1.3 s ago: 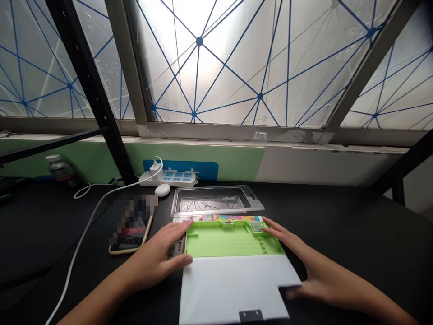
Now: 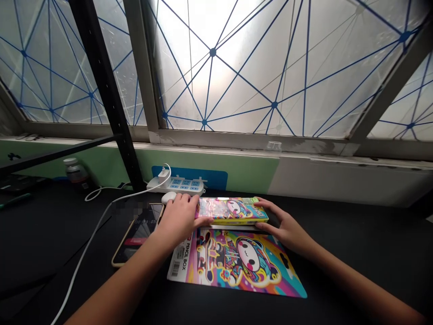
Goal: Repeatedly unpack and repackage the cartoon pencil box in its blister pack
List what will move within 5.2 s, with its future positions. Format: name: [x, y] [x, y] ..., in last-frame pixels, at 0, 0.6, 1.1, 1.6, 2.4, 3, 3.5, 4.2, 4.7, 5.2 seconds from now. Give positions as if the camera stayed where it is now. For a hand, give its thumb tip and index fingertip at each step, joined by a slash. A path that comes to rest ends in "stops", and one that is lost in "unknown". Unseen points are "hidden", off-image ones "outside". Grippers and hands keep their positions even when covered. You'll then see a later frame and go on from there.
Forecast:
cartoon pencil box with green interior: [230, 211] [227, 215] [225, 215] [221, 211] [215, 219] [216, 230] [216, 232] [217, 233] [219, 237] [243, 245]
clear plastic blister tray: [231, 227] [231, 227] [232, 213] [232, 202] [231, 211] [238, 222] [238, 225] [242, 227] [242, 229] [282, 229]
printed cartoon backing card: [235, 262] [235, 262] [233, 261] [246, 271] [302, 273] [309, 251] [310, 256] [320, 254] [312, 259] [314, 257]
left hand: [213, 213]/[200, 198] [217, 222]/[206, 202] [224, 234]/[227, 212] [220, 227]/[220, 209] [221, 224]/[220, 222] [224, 227]/[224, 223] [226, 230]/[227, 223] [225, 231]/[227, 223] [230, 238]/[231, 228] [231, 222]/[232, 213]
right hand: [257, 222]/[254, 205] [255, 231]/[249, 212] [245, 318]/[222, 256] [244, 256]/[244, 240] [277, 230]/[298, 237] [287, 224]/[307, 232] [271, 218]/[282, 230] [276, 221]/[289, 232] [268, 221]/[273, 230] [277, 229]/[283, 235]

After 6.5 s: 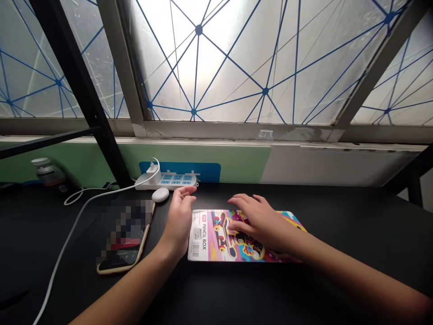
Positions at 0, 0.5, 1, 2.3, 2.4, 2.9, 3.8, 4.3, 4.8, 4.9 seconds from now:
cartoon pencil box with green interior: hidden hidden hidden [233, 226] [233, 227] [233, 224] [232, 226] [237, 228] [247, 225] [248, 227]
clear plastic blister tray: hidden hidden hidden [235, 228] [235, 228] [235, 227] [234, 228] [239, 230] [249, 225] [250, 226]
printed cartoon backing card: [247, 236] [253, 236] [254, 237] [236, 246] [237, 247] [237, 245] [236, 247] [241, 247] [249, 215] [250, 216]
left hand: [192, 197]/[195, 190] [203, 210]/[196, 193] [197, 209]/[198, 198] [228, 240]/[227, 212] [227, 240]/[227, 212] [228, 239]/[229, 213] [223, 242]/[232, 216] [221, 245]/[222, 206] [233, 243]/[241, 206] [237, 246]/[240, 205]
right hand: [229, 223]/[228, 206] [261, 215]/[261, 217] [261, 219]/[267, 219] [253, 248]/[249, 238] [253, 247]/[247, 234] [252, 255]/[233, 234] [252, 249]/[238, 218] [260, 249]/[248, 212] [264, 225]/[263, 200] [265, 226]/[263, 202]

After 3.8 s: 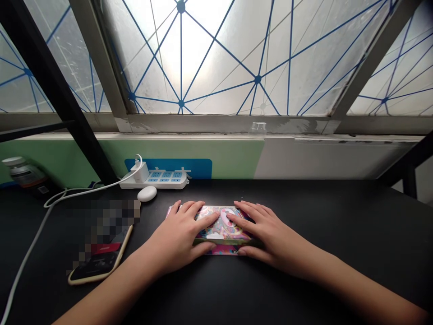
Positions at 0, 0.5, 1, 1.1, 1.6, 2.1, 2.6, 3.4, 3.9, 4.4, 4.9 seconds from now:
cartoon pencil box with green interior: [221, 225] [226, 227] [235, 224] [236, 226] [228, 217] [231, 234] hidden hidden hidden hidden hidden
clear plastic blister tray: [223, 227] [228, 229] [237, 223] [238, 225] [230, 216] [232, 235] hidden hidden hidden hidden hidden
printed cartoon backing card: [224, 247] [229, 248] [238, 212] [239, 214] [232, 206] [242, 216] [237, 227] [237, 226] [246, 226] [254, 222] [255, 223]
left hand: [210, 243]/[221, 214] [207, 246]/[210, 204] [221, 243]/[228, 204] [224, 246]/[227, 202] [210, 219]/[210, 200] [211, 241]/[217, 227] [220, 259]/[224, 215] [220, 256]/[213, 206] stops
right hand: [241, 249]/[227, 216] [249, 249]/[238, 209] [253, 223]/[253, 197] [254, 224]/[254, 198] [255, 227]/[252, 205] [253, 231]/[239, 222] [240, 264]/[223, 226] [250, 263]/[236, 225] [258, 257]/[244, 224] [243, 251]/[233, 210] [256, 250]/[238, 213]

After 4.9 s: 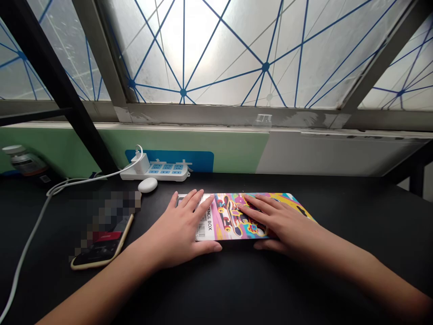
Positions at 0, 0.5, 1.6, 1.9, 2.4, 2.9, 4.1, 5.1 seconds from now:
cartoon pencil box with green interior: hidden hidden [203, 209] [204, 205] [202, 203] [208, 202] [214, 203] [214, 203]
clear plastic blister tray: hidden hidden [205, 210] [206, 207] [204, 205] [211, 207] [218, 208] [212, 204]
printed cartoon backing card: [256, 217] [272, 222] [273, 208] [277, 205] [292, 204] [301, 284] [226, 255] [214, 233]
right hand: [255, 243]/[239, 206] [240, 264]/[228, 215] [242, 225]/[222, 211] [249, 217]/[228, 205] [268, 212]/[245, 203] [260, 314]/[224, 286] [181, 303]/[178, 269] [227, 203]/[231, 194]

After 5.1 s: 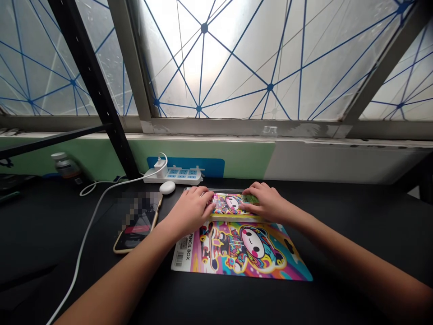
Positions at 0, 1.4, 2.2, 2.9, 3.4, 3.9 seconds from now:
cartoon pencil box with green interior: [228, 204] [242, 231] [240, 254] [244, 257] [245, 255] [247, 259]
left hand: [214, 203]/[216, 196] [216, 225]/[222, 214] [194, 270]/[194, 226] unknown
right hand: [240, 204]/[243, 197] [284, 240]/[277, 231] [281, 285]/[271, 242] [305, 247]/[281, 236] [291, 249]/[280, 231] [284, 238]/[280, 238]

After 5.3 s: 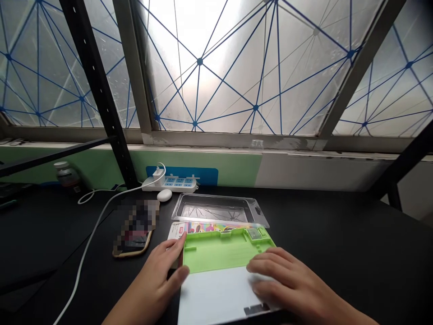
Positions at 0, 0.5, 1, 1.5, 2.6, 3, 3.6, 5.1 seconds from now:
cartoon pencil box with green interior: [229, 258] [230, 255] [228, 248] [227, 250] [216, 212] [215, 209] [209, 207] [208, 209]
clear plastic blister tray: [219, 210] [219, 210] [219, 210] [219, 210] [219, 210] [218, 210] [212, 208] [209, 210]
printed cartoon backing card: [218, 229] [218, 229] [218, 229] [218, 229] [218, 229] [221, 247] [221, 248] [256, 268]
left hand: [184, 263]/[187, 235] [179, 256]/[184, 230] [188, 264]/[186, 226] [190, 266]/[187, 230] [199, 210]/[191, 198] [234, 210]/[233, 200] [223, 217]/[223, 201] [221, 214]/[223, 204]
right hand: outside/[251, 289] [276, 272]/[263, 237] [268, 269]/[262, 234] [265, 273]/[260, 235] [238, 217]/[235, 209] [216, 280]/[206, 239] [226, 272]/[213, 241] [245, 228]/[256, 226]

